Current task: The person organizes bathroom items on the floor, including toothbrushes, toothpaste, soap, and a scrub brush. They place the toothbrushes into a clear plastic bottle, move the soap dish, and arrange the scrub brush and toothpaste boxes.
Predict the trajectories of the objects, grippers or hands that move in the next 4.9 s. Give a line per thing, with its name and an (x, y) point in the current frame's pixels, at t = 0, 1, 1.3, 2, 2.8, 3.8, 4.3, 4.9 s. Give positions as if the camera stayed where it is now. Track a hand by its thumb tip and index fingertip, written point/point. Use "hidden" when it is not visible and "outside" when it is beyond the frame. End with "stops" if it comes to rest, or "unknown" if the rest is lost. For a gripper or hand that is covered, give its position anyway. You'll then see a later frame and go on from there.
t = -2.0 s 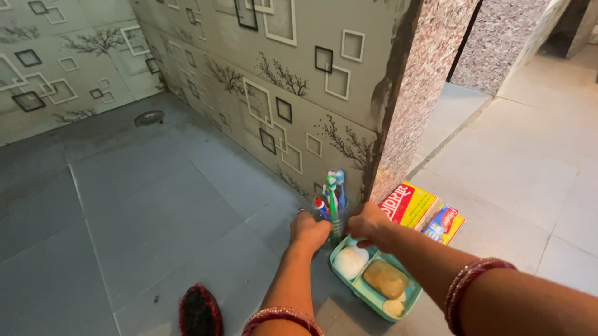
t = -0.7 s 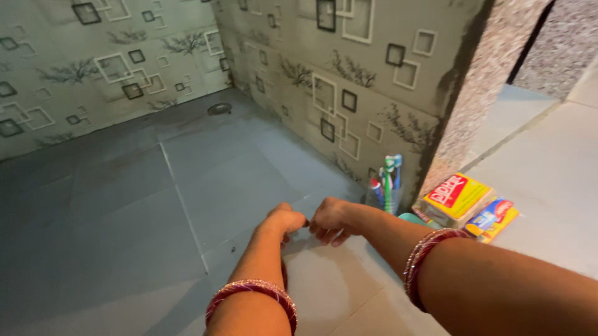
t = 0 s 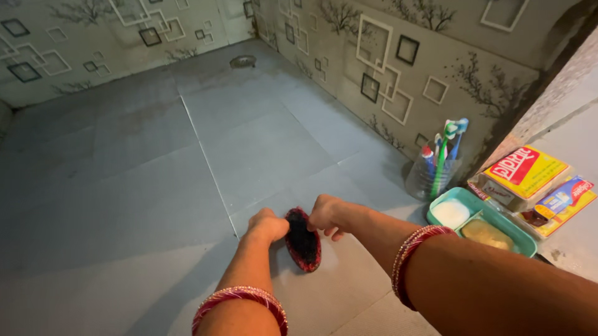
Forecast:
red and black scrub brush: (302, 240) (307, 236) (311, 231) (357, 194) (416, 219) (418, 222) (457, 219) (497, 226)
left hand: (284, 227)/(272, 219) (301, 220)/(285, 222) (308, 221)/(289, 218) (346, 200)/(338, 189) (399, 210)/(394, 205) (398, 209)/(401, 207) (439, 201)/(442, 198) (492, 199)/(484, 195)
right hand: (310, 228)/(314, 224) (308, 232)/(323, 223) (308, 235)/(317, 234) (364, 200)/(367, 192) (433, 205)/(426, 207) (431, 209)/(433, 209) (464, 205)/(468, 210) (511, 215)/(508, 224)

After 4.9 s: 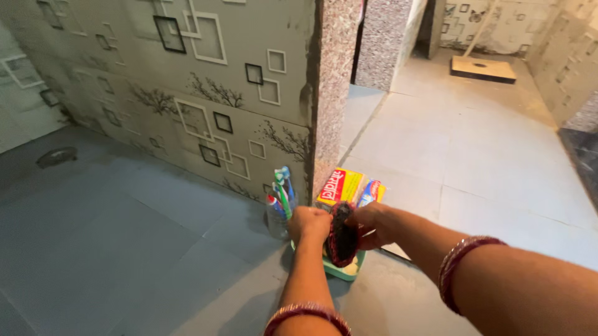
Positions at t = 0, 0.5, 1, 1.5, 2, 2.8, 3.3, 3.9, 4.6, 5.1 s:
red and black scrub brush: (342, 234) (368, 240) (371, 261) (375, 271) (378, 276) (381, 270) (382, 265) (383, 257) (383, 262) (373, 272)
teal soap dish with soaps: (342, 266) (342, 266) (342, 266) (342, 266) (342, 266) (333, 245) stops
left hand: (329, 216)/(324, 215) (358, 219)/(344, 217) (367, 235)/(362, 236) (371, 238)/(365, 244) (378, 270)/(377, 250) (370, 294)/(378, 243) (371, 292)/(382, 241) (370, 275)/(383, 239) (375, 287)/(378, 240) (339, 271)/(336, 238)
right hand: (347, 222)/(349, 228) (373, 227)/(373, 232) (374, 250)/(375, 254) (382, 253)/(381, 259) (384, 254)/(385, 262) (379, 254)/(381, 264) (382, 246)/(387, 253) (384, 244)/(390, 247) (378, 241)/(389, 240) (363, 238)/(354, 232)

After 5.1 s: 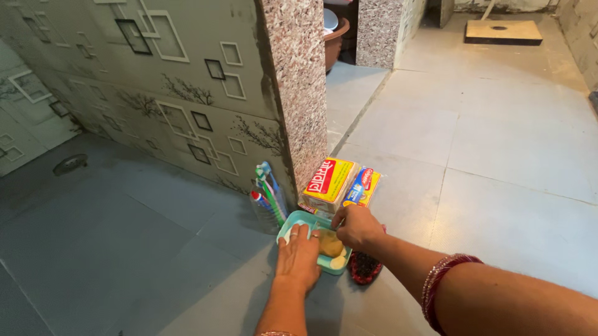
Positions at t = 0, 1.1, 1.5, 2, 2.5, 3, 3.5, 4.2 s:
green toothbrush: (271, 196) (271, 196) (271, 196) (258, 190) (262, 189) (261, 195) (251, 184) (251, 181)
blue toothbrush: (274, 183) (274, 183) (269, 178) (270, 176) (268, 172) (266, 176) stops
left hand: (318, 267)/(316, 233) (246, 202)/(242, 194) (244, 194)/(248, 188) (251, 190)/(250, 182) (261, 191)/(256, 180) (252, 185)/(249, 182) (237, 163)/(233, 163) (239, 165)/(233, 161)
right hand: (343, 233)/(336, 226) (280, 199)/(265, 186) (269, 193)/(271, 190) (268, 195)/(265, 193) (273, 195)/(263, 177) (269, 194)/(256, 183) (269, 197)/(268, 187) (273, 192)/(268, 184)

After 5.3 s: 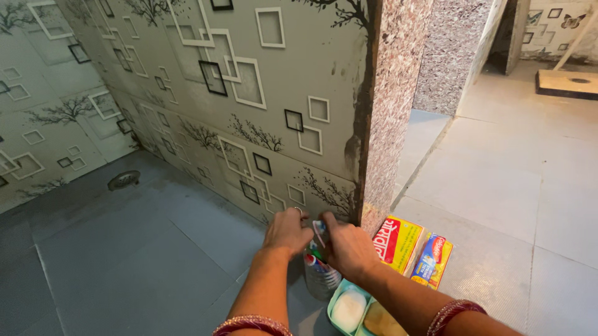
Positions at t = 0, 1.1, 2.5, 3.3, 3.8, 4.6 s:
blue toothbrush: (321, 231) (324, 234) (333, 240) (328, 239) (327, 245) (326, 255)
left hand: (310, 229)/(305, 214) (305, 233)/(291, 227) (313, 219)/(318, 212) (306, 220)/(312, 213) (309, 228)/(315, 219) (304, 230)/(308, 219)
right hand: (328, 246)/(325, 218) (326, 242)/(324, 221) (338, 242)/(335, 226) (329, 248)/(326, 231) (325, 244)/(322, 228) (325, 238)/(308, 222)

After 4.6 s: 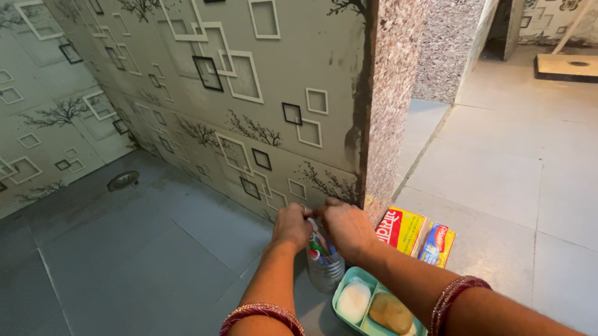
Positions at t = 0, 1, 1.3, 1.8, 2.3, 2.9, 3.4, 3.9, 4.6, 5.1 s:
blue toothbrush: (331, 246) (330, 245) (333, 253) (330, 252) (330, 249) (333, 235) (336, 247) (327, 252) (325, 263) (331, 270)
small white patterned toothbrush: hidden hidden hidden hidden hidden hidden hidden (313, 226) (294, 229) (314, 234)
left hand: (307, 223)/(311, 212) (311, 222)/(306, 211) (310, 223)/(306, 219) (310, 224)/(308, 221) (309, 227)/(308, 226) (322, 242)/(314, 231) (321, 236)/(315, 222) (309, 216)/(300, 215) (270, 192)/(261, 196) (294, 194)/(289, 199)
right hand: (330, 230)/(312, 215) (332, 231)/(321, 199) (324, 230)/(328, 214) (331, 236)/(331, 229) (339, 242)/(334, 236) (335, 240)/(327, 220) (335, 243)/(328, 222) (334, 241)/(331, 230) (329, 231)/(326, 223) (319, 234)/(315, 221)

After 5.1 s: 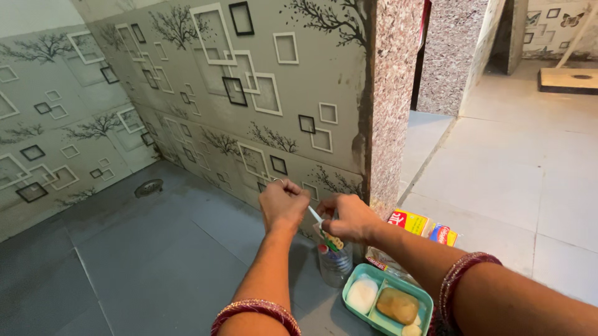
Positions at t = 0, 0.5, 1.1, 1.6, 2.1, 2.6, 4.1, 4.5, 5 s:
blue toothbrush: (332, 225) (336, 226) (336, 226) (336, 226) (336, 226) (336, 226) (327, 202) (326, 206) (324, 206)
small white patterned toothbrush: (322, 227) (326, 206) (322, 221) (330, 227) (329, 233) (328, 235) (330, 237) (329, 240) (332, 235)
left hand: (305, 191)/(301, 196) (318, 194)/(313, 196) (321, 240)/(314, 232) (321, 245)/(315, 234) (317, 251)/(320, 240) (317, 244)/(319, 235) (318, 238)/(321, 228) (333, 252)/(323, 237) (329, 244)/(322, 233)
right hand: (327, 226)/(323, 216) (330, 217)/(335, 214) (328, 225)/(333, 227) (333, 237)/(330, 233) (334, 244)/(332, 239) (333, 244)/(333, 237) (336, 244)/(336, 234) (339, 247)/(337, 235) (341, 245)/(337, 235)

